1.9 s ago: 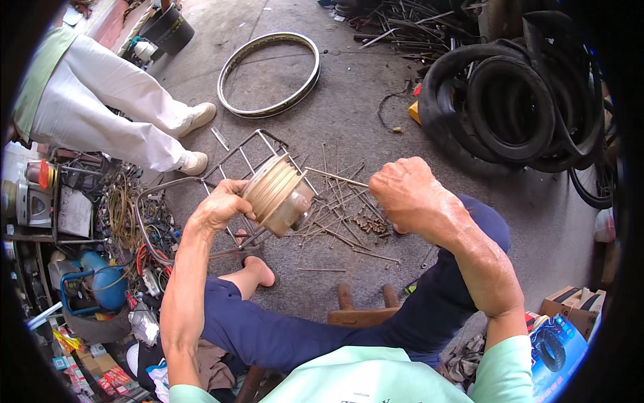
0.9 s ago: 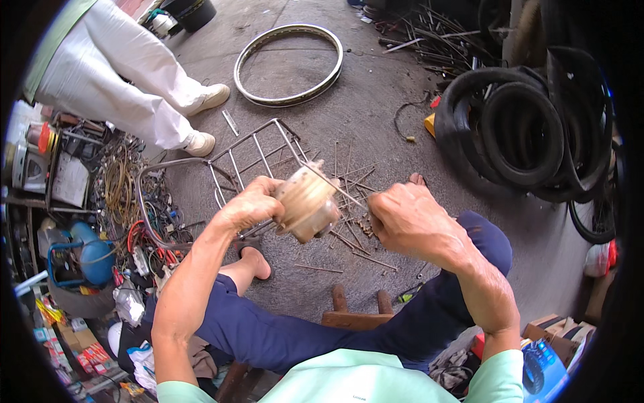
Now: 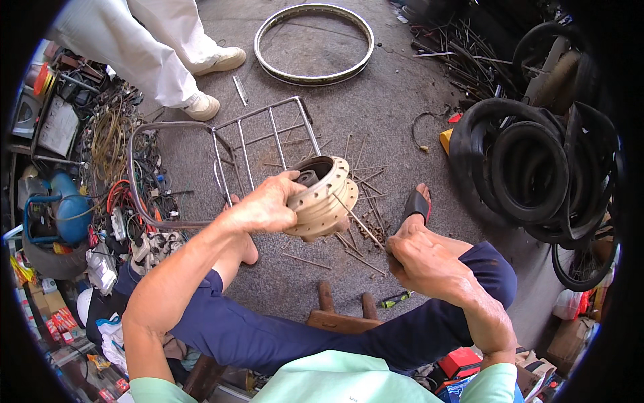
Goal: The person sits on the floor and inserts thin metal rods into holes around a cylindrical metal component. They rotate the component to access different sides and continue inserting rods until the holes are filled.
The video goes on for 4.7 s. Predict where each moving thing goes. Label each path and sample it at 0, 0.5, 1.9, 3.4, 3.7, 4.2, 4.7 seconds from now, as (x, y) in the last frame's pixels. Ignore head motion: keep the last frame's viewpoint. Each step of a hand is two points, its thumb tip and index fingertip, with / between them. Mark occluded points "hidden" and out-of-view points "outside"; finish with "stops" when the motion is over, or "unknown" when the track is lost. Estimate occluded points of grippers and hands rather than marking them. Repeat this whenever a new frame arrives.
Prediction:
ribbed metal wheel hub: (321, 197) (305, 181) (306, 181) (301, 180) (303, 180) (306, 179) (328, 213)
thin metal spoke: (359, 222) (322, 171) (303, 143) (302, 118) (300, 117) (302, 114) (339, 163)
left hand: (289, 222)/(314, 202) (272, 182)/(297, 165) (272, 183)/(290, 171) (267, 182)/(289, 170) (266, 184)/(284, 171) (259, 183)/(268, 161) (320, 207)/(355, 193)
right hand: (396, 263)/(401, 258) (347, 226)/(355, 212) (344, 192)/(346, 180) (316, 156)/(324, 157) (315, 150)/(326, 150) (362, 212)/(364, 216) (363, 216)/(341, 213)

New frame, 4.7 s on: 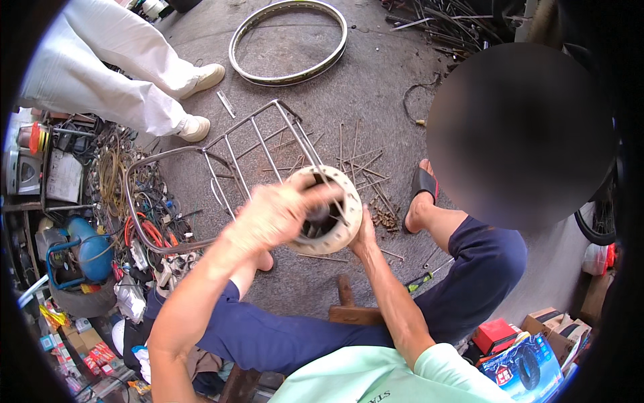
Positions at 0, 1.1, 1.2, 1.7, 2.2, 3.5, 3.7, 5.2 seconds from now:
ribbed metal wheel hub: (324, 210) (280, 171) (279, 167) (283, 175) (309, 198) (275, 160) (271, 161) (291, 169)
thin metal spoke: (314, 161) hidden hidden (293, 125) (300, 143) hidden hidden (287, 120)
thin metal spoke: hidden (262, 223) (264, 223) (263, 224) hidden (267, 218) (274, 212) (341, 198)
left hand: (305, 208)/(336, 187) (267, 140)/(272, 131) (263, 133)/(270, 127) (273, 151)/(273, 138) (306, 214)/(310, 184) (258, 123)/(263, 120) (255, 123)/(259, 122) (278, 142)/(279, 129)
right hand: (364, 204)/(342, 206) (301, 192)/(303, 194) (301, 192)/(304, 192) (329, 177)/(308, 191) (342, 189)/(324, 193) (314, 175)/(305, 182) (319, 187)/(309, 192) (373, 206)/(374, 199)

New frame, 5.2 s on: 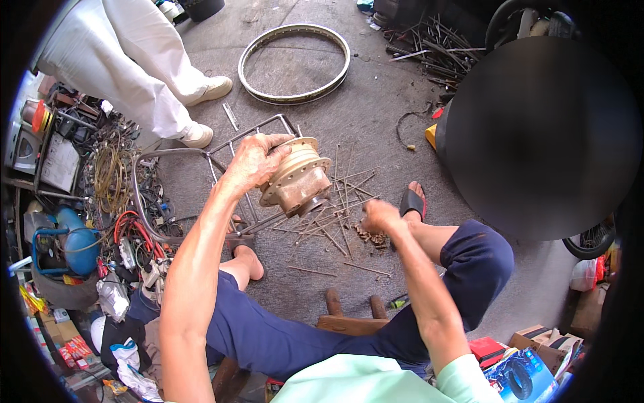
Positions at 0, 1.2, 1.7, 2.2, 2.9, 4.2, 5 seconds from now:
thin metal spoke: (337, 213) (325, 136) (347, 155) (356, 151) hidden (308, 118) (293, 131)
left hand: (289, 150)/(290, 139) (287, 168)/(287, 149) (284, 163)/(285, 148) (282, 160)/(283, 147) (279, 147)/(281, 138) (283, 161)/(285, 147) (284, 161)/(284, 148)
right hand: (367, 222)/(368, 216) (331, 71)/(331, 98) (330, 86)/(341, 116) (351, 81)/(357, 111) (338, 179)/(343, 201) (317, 125)/(314, 122) (295, 136)/(297, 135)

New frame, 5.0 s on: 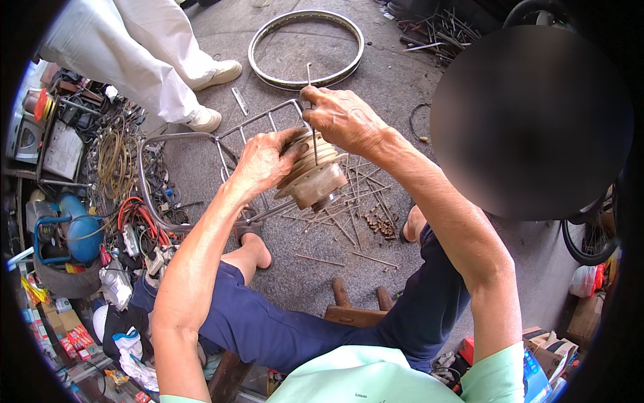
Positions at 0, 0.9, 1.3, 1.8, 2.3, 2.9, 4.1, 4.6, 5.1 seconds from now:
thin metal spoke: (313, 116) (315, 114) (314, 114) (317, 115) (312, 116) (314, 129) (349, 174) stops
right hand: (315, 121)/(317, 120) (320, 123)/(319, 120) (320, 122)/(318, 119) (318, 122)/(320, 121) (312, 127)/(312, 125) (321, 174)/(342, 172) (386, 198)/(394, 198) (351, 247)/(357, 238) (352, 247)/(356, 244)

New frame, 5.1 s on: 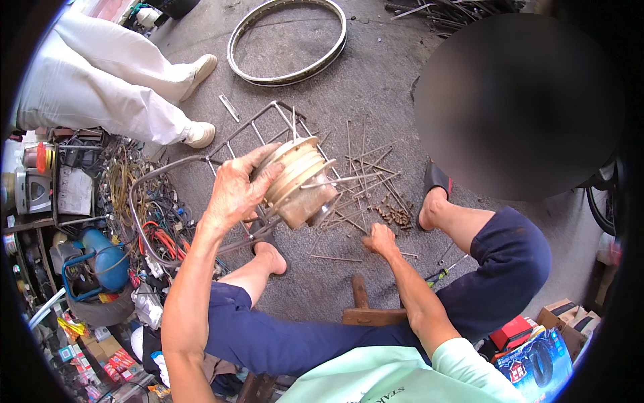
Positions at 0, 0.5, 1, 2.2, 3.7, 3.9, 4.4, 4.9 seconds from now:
thin metal spoke: (340, 180) (340, 172) (346, 173) (344, 172) (315, 194) (320, 192) (325, 198) (319, 192)
thin metal spoke: (350, 222) (378, 204) (384, 198) (342, 237) (341, 193) (335, 200) (321, 207) (333, 210)
left hand: (282, 167)/(277, 148) (280, 160)/(275, 142) (271, 170)/(265, 149) stops
right hand: (368, 239)/(372, 235) (367, 220)/(365, 224) (364, 230)/(372, 223) (327, 264)/(337, 260) (344, 222)/(347, 207) (330, 239)/(338, 219) (316, 251)/(322, 229) (345, 237)/(338, 220)

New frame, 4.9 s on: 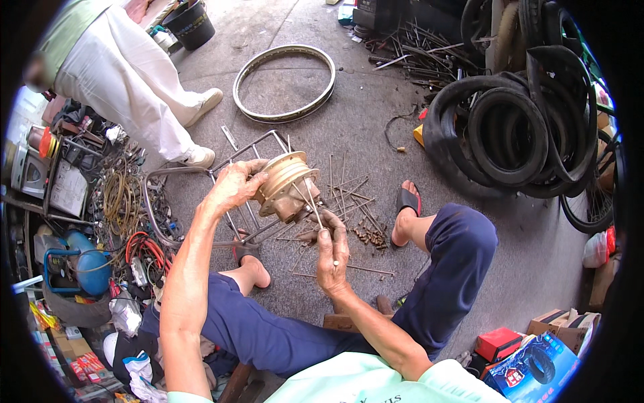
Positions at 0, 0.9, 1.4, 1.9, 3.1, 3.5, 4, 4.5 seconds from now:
thin metal spoke: (305, 198) (305, 200) (304, 198) (301, 193) hidden hidden (318, 212) (317, 213)
thin metal spoke: (316, 210) (309, 197) (302, 178) (299, 165) (295, 148) (296, 148) (294, 134) (290, 125)
right hand: (325, 229)/(319, 218) (323, 215)/(301, 229) (319, 210)/(313, 215) (307, 205)/(309, 204) (303, 188)/(309, 188) (304, 187)/(306, 183) (295, 147)/(305, 149) (284, 137)/(298, 139)

